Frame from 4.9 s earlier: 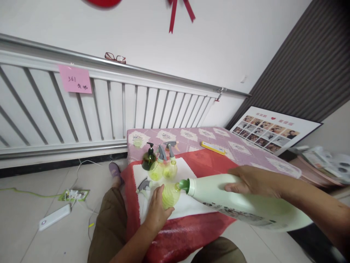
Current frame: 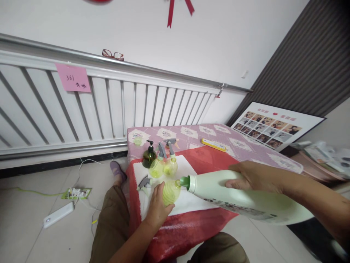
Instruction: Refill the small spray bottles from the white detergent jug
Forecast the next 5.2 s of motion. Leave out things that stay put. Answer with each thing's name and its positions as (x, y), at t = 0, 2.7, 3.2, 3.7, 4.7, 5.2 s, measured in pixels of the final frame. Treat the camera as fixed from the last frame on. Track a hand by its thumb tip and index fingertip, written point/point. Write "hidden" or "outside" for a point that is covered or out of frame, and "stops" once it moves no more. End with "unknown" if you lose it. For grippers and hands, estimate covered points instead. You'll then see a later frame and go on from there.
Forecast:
white detergent jug: (246, 197) (247, 198) (247, 201) (232, 184) (207, 171) (207, 168)
left hand: (170, 204)/(163, 183) (171, 205)/(164, 183) (171, 205)/(163, 183) (169, 205)/(162, 184) (170, 209)/(161, 184) (146, 181)/(144, 171)
right hand: (225, 182)/(236, 184) (225, 183)/(235, 184) (225, 184)/(235, 187) (233, 166)/(242, 178) (215, 184)/(218, 181) unknown

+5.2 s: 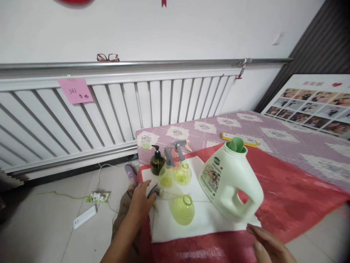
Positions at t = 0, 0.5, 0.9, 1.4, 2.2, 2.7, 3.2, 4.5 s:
grey trigger spray head with tube: (154, 193) (152, 193) (132, 190) (209, 164) (211, 179) (193, 198) stops
left hand: (153, 194)/(151, 181) (150, 195)/(150, 185) (132, 192)/(133, 177) (205, 169)/(214, 162) (181, 229)/(174, 197) (188, 216)/(187, 194) (188, 214)/(187, 195) (184, 218)/(184, 198)

